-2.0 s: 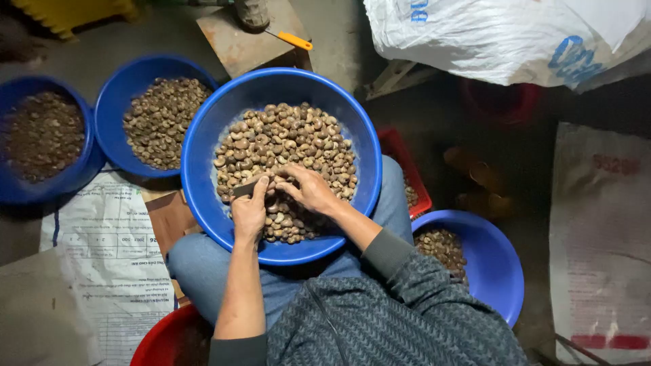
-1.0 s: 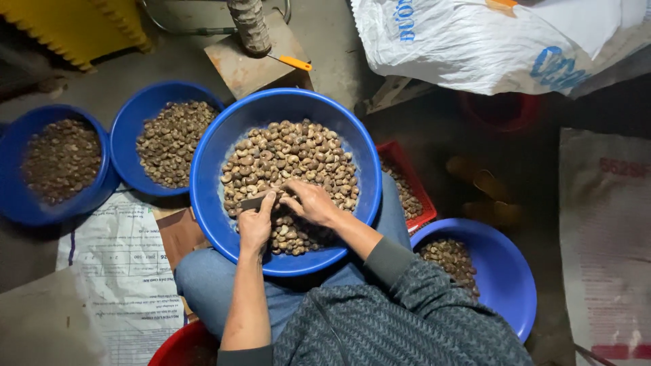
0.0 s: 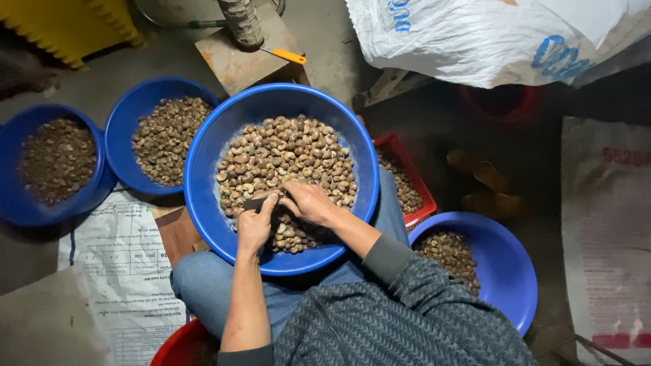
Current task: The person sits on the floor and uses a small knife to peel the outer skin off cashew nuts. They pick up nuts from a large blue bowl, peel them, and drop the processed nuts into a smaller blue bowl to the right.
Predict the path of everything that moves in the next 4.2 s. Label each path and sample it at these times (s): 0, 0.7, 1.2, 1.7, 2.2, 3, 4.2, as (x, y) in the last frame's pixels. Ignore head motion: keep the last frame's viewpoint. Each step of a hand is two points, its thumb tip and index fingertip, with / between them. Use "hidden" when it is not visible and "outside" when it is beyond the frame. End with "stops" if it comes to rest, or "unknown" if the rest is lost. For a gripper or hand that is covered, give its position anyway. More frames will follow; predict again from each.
small dark peeling knife: (253, 204) (247, 206) (248, 205) (243, 207) (252, 204) (229, 207) (235, 210)
cashew nut: (281, 193) (275, 196) (276, 196) (273, 197) (427, 194) hidden hidden
left hand: (275, 195)/(277, 198) (269, 192)/(272, 201) (268, 196)/(269, 197) (264, 195)/(268, 198) (274, 193)/(279, 202) (242, 193)/(247, 189) (253, 200)/(256, 195)
right hand: (282, 201)/(285, 191) (281, 201)/(280, 190) (280, 202)/(281, 192) (280, 201)/(279, 188) (414, 193)/(420, 188) (352, 174)/(349, 165) (272, 192)/(272, 185)

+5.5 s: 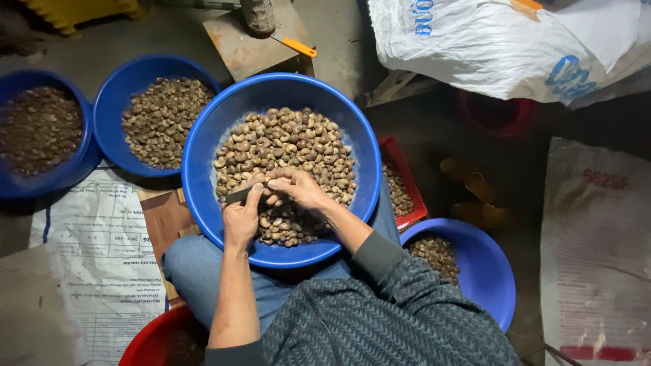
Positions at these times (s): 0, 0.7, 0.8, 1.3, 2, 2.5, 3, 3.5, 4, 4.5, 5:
small dark peeling knife: (238, 196) (236, 194) (234, 195) (235, 195) (245, 196) (244, 195) (242, 194) (239, 195) (236, 195) (216, 193) (218, 194)
cashew nut: (269, 186) (265, 185) (264, 182) (265, 183) (268, 186) (270, 188) (268, 185) (268, 183) (276, 177) (415, 206) hidden
left hand: (262, 187)/(264, 186) (260, 184)/(261, 180) (257, 184)/(260, 183) (257, 186)/(259, 184) (264, 184)/(266, 190) (264, 182)/(266, 188) (261, 184)/(262, 185) (261, 184)/(263, 182) (260, 184)/(261, 181) (233, 177)/(237, 174) (228, 179)/(232, 172)
right hand: (274, 183)/(269, 174) (273, 186)/(269, 173) (273, 185)/(269, 171) (276, 188)/(271, 172) (268, 197)/(268, 178) (271, 195)/(271, 183) (274, 194)/(274, 180) (274, 188)/(270, 180) (281, 177)/(277, 169) (411, 201)/(415, 198) (410, 178)/(408, 170)

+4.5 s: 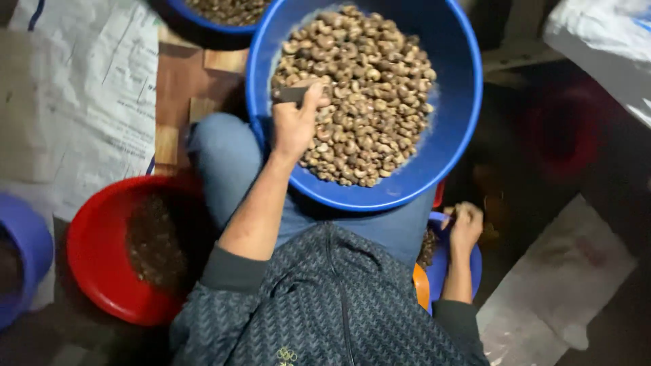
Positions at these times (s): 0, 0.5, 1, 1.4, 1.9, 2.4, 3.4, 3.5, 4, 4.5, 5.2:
small dark peeling knife: (292, 95) (292, 97) (297, 103) (317, 111) (306, 110) (308, 114) (310, 114) (307, 112) (308, 112) (313, 114) (309, 110)
left hand: (319, 88)/(322, 87) (313, 87)/(317, 81) (318, 92)/(325, 93) (338, 110)/(342, 106) (334, 106)/(340, 103) (337, 113)/(341, 108) (343, 115)/(344, 111) (341, 111)/(341, 108) (337, 113)/(337, 108) (342, 118)/(342, 115) (337, 113)/(338, 112)
right hand: (450, 205)/(455, 204) (478, 186)/(482, 178) (335, 128)/(335, 105) (340, 122)/(337, 115) (341, 116)/(341, 98) (340, 126)/(344, 99) (344, 125)/(343, 98) (341, 124)/(340, 102) (333, 129)/(342, 101) stops

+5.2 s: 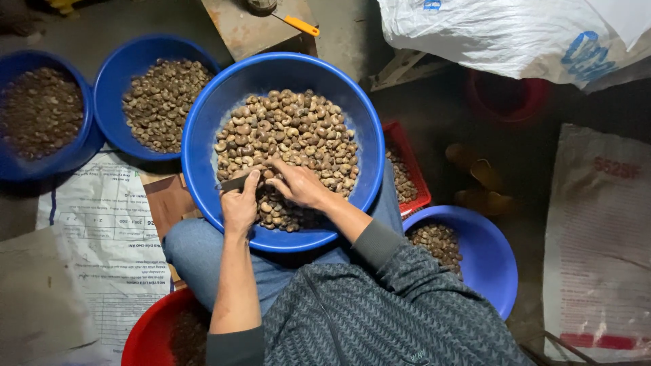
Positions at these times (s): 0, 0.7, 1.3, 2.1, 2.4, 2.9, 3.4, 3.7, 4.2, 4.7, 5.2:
small dark peeling knife: (234, 184) (230, 186) (227, 186) (216, 176) (221, 174) (228, 182) (235, 186) (227, 187) stops
cashew nut: (267, 174) (265, 171) (279, 164) hidden hidden hidden hidden hidden hidden hidden hidden
left hand: (257, 174)/(260, 172) (258, 175)/(262, 171) (249, 172)/(251, 169) (236, 166)/(239, 161) (237, 165)/(241, 160) (238, 168)/(242, 163) (253, 172)/(257, 165) (249, 173)/(252, 168) stops
right hand: (272, 183)/(267, 163) (270, 179)/(269, 162) (282, 168)/(286, 155) (444, 226)/(456, 223) (396, 140)/(396, 131) (269, 165)/(268, 163) (264, 171)/(260, 156) (263, 170)/(259, 158) (259, 180)/(256, 162) stops

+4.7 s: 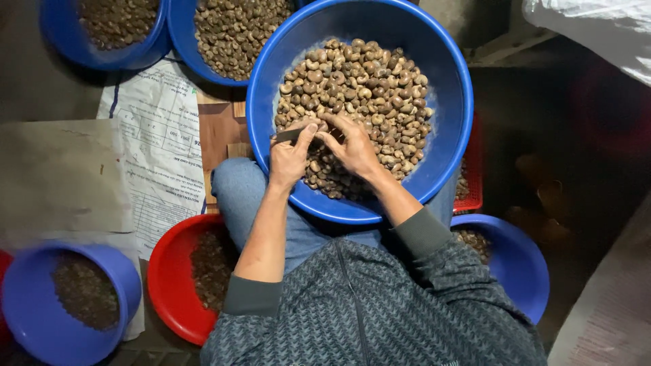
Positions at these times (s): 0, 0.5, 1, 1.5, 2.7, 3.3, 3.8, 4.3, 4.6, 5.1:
cashew nut: (320, 127) (320, 129) (322, 127) (324, 127) (324, 129) (326, 128) (323, 126) (483, 152) (482, 233) hidden
left hand: (319, 126)/(322, 123) (317, 126)/(318, 124) (314, 126)/(317, 124) (314, 125)/(318, 125) (322, 128)/(323, 127) (317, 126)/(317, 123) (319, 126)/(318, 123) (303, 116)/(307, 116) (307, 117)/(312, 116) (308, 119)/(312, 117)
right hand: (320, 137)/(321, 116) (322, 138)/(321, 120) (323, 136)/(324, 119) (324, 137)/(324, 119) (325, 137)/(326, 121) (330, 131)/(326, 118) (328, 128)/(323, 113) (482, 153)/(489, 138) (474, 227)/(480, 227) (489, 143)/(498, 130)

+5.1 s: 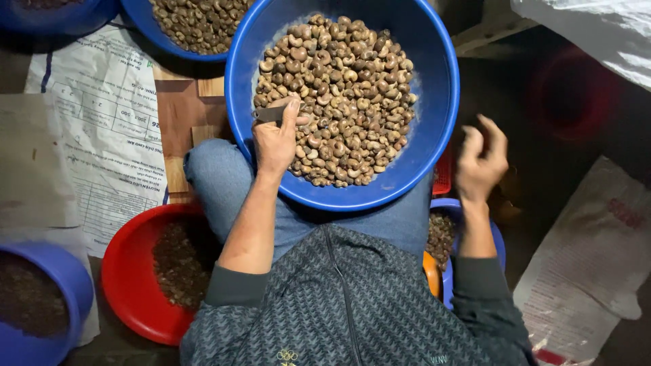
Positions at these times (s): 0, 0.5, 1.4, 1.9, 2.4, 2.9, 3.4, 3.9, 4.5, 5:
left hand: (295, 103)/(298, 100) (293, 105)/(295, 102) (303, 110)/(305, 108) (299, 109)/(302, 108) (301, 110)/(302, 107) (309, 113)/(310, 112) (304, 111)/(304, 110) stops
right hand: (472, 130)/(481, 118) (316, 97)/(318, 79) (310, 117)/(308, 100) (304, 124)/(305, 101) (308, 121)/(308, 101) (315, 122)/(310, 104) (309, 124)/(307, 105) (309, 120)/(305, 103) (307, 126)/(305, 103) (304, 126)/(304, 109)

